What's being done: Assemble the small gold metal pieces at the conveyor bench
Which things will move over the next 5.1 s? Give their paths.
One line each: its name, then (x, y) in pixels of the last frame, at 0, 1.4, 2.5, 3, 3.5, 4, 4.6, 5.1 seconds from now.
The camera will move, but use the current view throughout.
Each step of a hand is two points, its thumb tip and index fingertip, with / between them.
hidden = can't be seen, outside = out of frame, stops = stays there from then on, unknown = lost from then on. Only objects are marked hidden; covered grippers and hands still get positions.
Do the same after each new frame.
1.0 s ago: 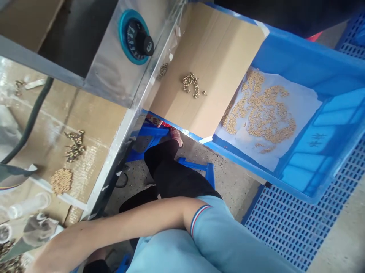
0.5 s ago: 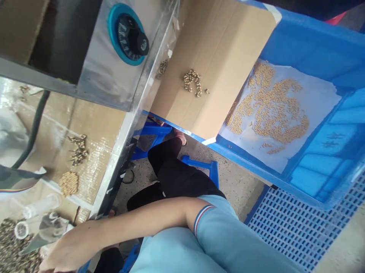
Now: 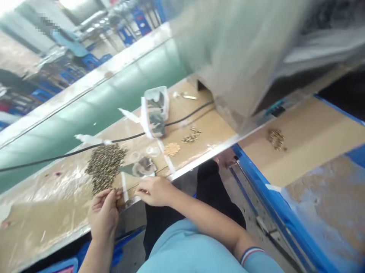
tiny tan insert: hidden hidden (162, 162) (146, 173) (146, 174) (146, 174) (149, 157) (146, 152)
left hand: (117, 189)/(111, 193) (131, 181)/(133, 181) (125, 180)/(134, 180) (129, 180)/(138, 179) stops
right hand: (136, 194)/(139, 195) (171, 157)/(177, 158) (159, 162)/(167, 163) (149, 174)/(147, 173) (150, 174)/(146, 174) (151, 175)/(146, 175) (148, 155)/(151, 155) (143, 151)/(152, 152)

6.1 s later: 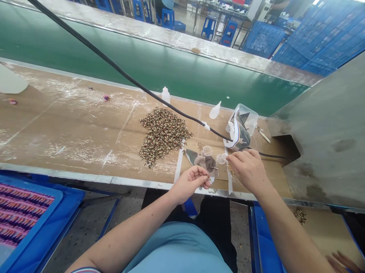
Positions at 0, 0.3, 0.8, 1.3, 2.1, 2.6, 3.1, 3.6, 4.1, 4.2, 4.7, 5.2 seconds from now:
small gold metal cap: (208, 178) (208, 177) (209, 178) (208, 178) (209, 178) (211, 180) (212, 181) (211, 185) (212, 186) (214, 186) (262, 168) hidden
tiny tan insert: (226, 158) (228, 162) (211, 178) (210, 178) (210, 178) hidden hidden hidden hidden hidden hidden hidden
left hand: (211, 176)/(206, 176) (210, 175)/(204, 175) (212, 176)/(205, 176) (212, 177)/(205, 176) (211, 177)/(205, 176) (212, 180)/(205, 178) (211, 183)/(206, 182) (208, 188)/(208, 190) (211, 190)/(209, 188) (212, 189)/(210, 184) (213, 185)/(208, 179) (214, 184)/(208, 181)
right hand: (231, 157)/(228, 163) (231, 163)/(230, 165) (215, 177)/(214, 178) (215, 177)/(213, 179) (216, 182)/(209, 179) (216, 186)/(213, 179) (218, 187)/(214, 178) (217, 188)/(213, 185) (217, 188)/(214, 189) (218, 187)/(216, 189) (264, 168)/(262, 172) (262, 174)/(263, 166)

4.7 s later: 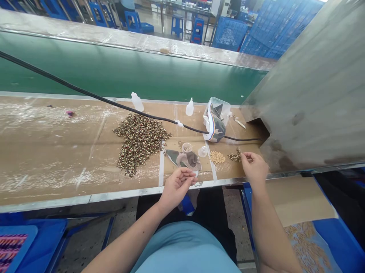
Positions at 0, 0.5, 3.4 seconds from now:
right hand: (242, 152)/(242, 157) (241, 158)/(241, 151) (283, 179)/(279, 187)

